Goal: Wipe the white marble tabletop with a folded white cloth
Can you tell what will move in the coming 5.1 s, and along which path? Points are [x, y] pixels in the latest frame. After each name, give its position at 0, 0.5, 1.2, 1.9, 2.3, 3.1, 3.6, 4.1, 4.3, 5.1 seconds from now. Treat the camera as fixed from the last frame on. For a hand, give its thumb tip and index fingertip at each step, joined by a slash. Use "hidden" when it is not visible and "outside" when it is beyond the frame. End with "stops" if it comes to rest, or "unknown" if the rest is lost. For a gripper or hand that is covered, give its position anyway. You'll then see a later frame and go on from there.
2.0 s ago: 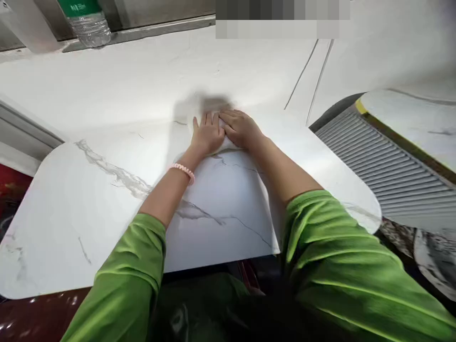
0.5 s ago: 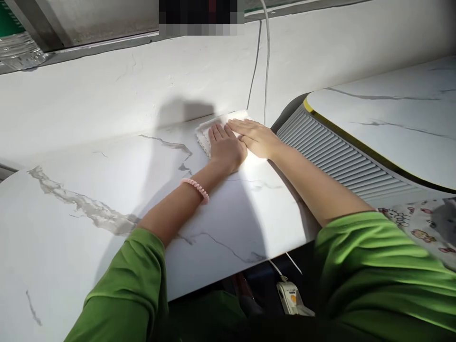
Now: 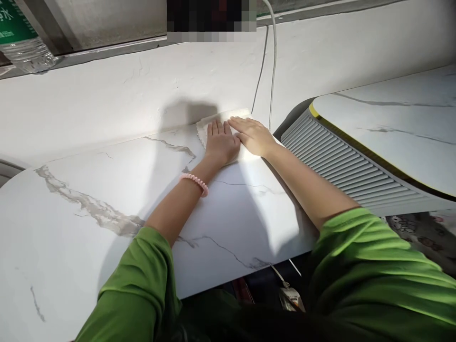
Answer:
folded white cloth: [228, 136] [227, 211] [199, 143] [194, 168] [186, 237] [161, 146] [159, 181] [143, 240] [134, 184] [131, 170]
left hand: [235, 136]/[225, 123] [239, 220]/[230, 189] [200, 141]/[196, 128] [194, 168]/[193, 151] [191, 247]/[185, 213] [156, 148]/[156, 137] [156, 184]/[152, 166] [144, 246]/[142, 217] [132, 191]/[132, 172] [128, 173]/[129, 157]
right hand: [236, 132]/[227, 121] [241, 215]/[227, 185] [203, 138]/[194, 125] [199, 166]/[196, 149] [192, 241]/[189, 210] [162, 147]/[162, 135] [161, 182]/[160, 163] [146, 246]/[142, 216] [137, 189]/[137, 169] [133, 172]/[133, 156]

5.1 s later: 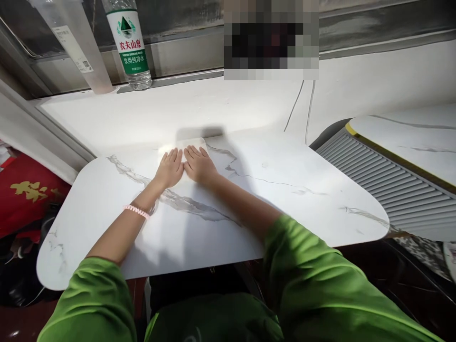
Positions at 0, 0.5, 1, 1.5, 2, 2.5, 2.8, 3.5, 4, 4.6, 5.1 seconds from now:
folded white cloth: [182, 161] [180, 224] [164, 170] [160, 159] [148, 232] [139, 185] [136, 160] [104, 211] [80, 230] [116, 165] [125, 180]
left hand: [181, 162]/[181, 151] [181, 231]/[182, 206] [162, 171]/[163, 160] [157, 159]/[157, 149] [145, 235]/[149, 211] [135, 189]/[138, 175] [132, 161]/[138, 152] [96, 213]/[105, 195] [73, 234]/[83, 212] [110, 166]/[116, 155] [120, 180]/[124, 167]
right hand: [186, 162]/[185, 150] [185, 229]/[184, 203] [167, 170]/[165, 158] [163, 158]/[160, 148] [148, 239]/[147, 212] [136, 190]/[138, 174] [134, 161]/[137, 151] [95, 216]/[103, 194] [67, 242]/[79, 212] [111, 166]/[115, 154] [121, 182]/[123, 167]

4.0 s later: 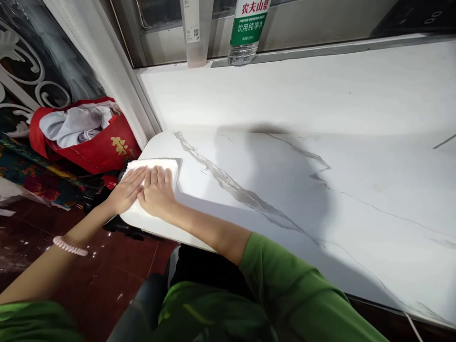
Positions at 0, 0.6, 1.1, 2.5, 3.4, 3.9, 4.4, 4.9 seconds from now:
folded white cloth: [147, 184] [180, 138] [188, 154] [232, 137] [299, 215] [293, 144] [310, 165] outside
left hand: [142, 186]/[151, 171] [175, 138]/[181, 129] [183, 153]/[188, 141] [231, 137]/[233, 127] [308, 221]/[304, 193] [294, 143]/[292, 129] [317, 170]/[312, 150] outside
right hand: [139, 191]/[149, 170] [177, 138]/[181, 127] [185, 155]/[189, 140] [236, 139]/[233, 127] [312, 222]/[301, 191] [303, 141]/[292, 129] [322, 169]/[313, 151] outside

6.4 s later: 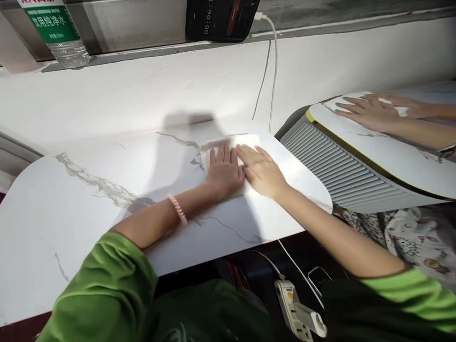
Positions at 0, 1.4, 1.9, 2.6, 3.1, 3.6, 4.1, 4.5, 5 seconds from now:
folded white cloth: [232, 163] [198, 150] [191, 219] [169, 145] [168, 172] [158, 229] [138, 153] [137, 161] [118, 249]
left hand: [241, 167]/[232, 150] [202, 151]/[199, 137] [195, 226]/[192, 197] [165, 142]/[167, 130] [166, 173]/[167, 156] [158, 228]/[158, 202] [137, 152]/[138, 140] [137, 163]/[137, 150] [119, 255]/[122, 222]
right hand: [243, 167]/[231, 150] [206, 150]/[197, 137] [196, 224]/[186, 195] [168, 141]/[166, 130] [168, 173]/[169, 155] [159, 227]/[156, 201] [142, 150]/[138, 140] [142, 161]/[137, 149] [121, 256]/[118, 224]

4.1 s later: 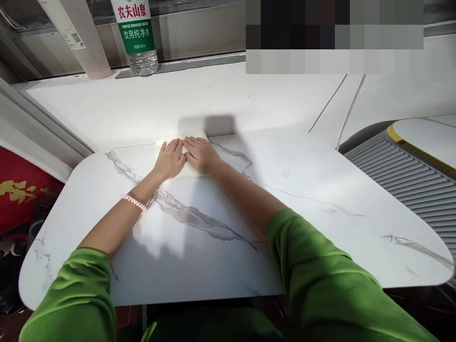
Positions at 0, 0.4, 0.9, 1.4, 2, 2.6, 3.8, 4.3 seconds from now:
folded white cloth: [182, 155] [181, 163] [169, 256] [145, 175] [148, 164] [81, 252] [130, 180] [172, 247]
left hand: [182, 154]/[182, 142] [182, 166]/[182, 152] [169, 263]/[174, 228] [143, 176]/[146, 161] [144, 164]/[147, 152] [70, 258]/[80, 227] [127, 181]/[131, 165] [173, 253]/[174, 221]
right hand: [187, 152]/[183, 142] [188, 165]/[183, 152] [171, 265]/[168, 228] [146, 176]/[146, 160] [148, 163]/[147, 151] [71, 260]/[79, 226] [128, 181]/[130, 165] [177, 252]/[169, 223]

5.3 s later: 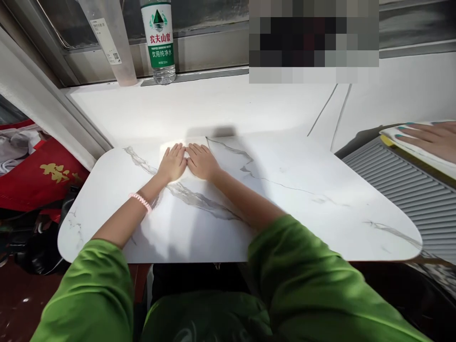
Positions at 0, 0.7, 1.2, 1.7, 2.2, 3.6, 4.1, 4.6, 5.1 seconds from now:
folded white cloth: [185, 160] [229, 181] [223, 143] [294, 193] [340, 209] [285, 163] [289, 211] [259, 155] [261, 146]
left hand: [184, 159]/[186, 149] [231, 180]/[234, 165] [222, 142]/[223, 133] [317, 201]/[300, 176] [366, 206]/[345, 180] [297, 163]/[292, 148] [302, 219]/[293, 193] [269, 153]/[265, 140] [264, 144]/[264, 133]
right hand: [190, 158]/[186, 148] [237, 180]/[232, 165] [227, 142]/[223, 133] [315, 199]/[296, 177] [366, 203]/[336, 181] [297, 163]/[289, 147] [304, 217]/[293, 187] [270, 154]/[262, 140] [266, 144]/[261, 132]

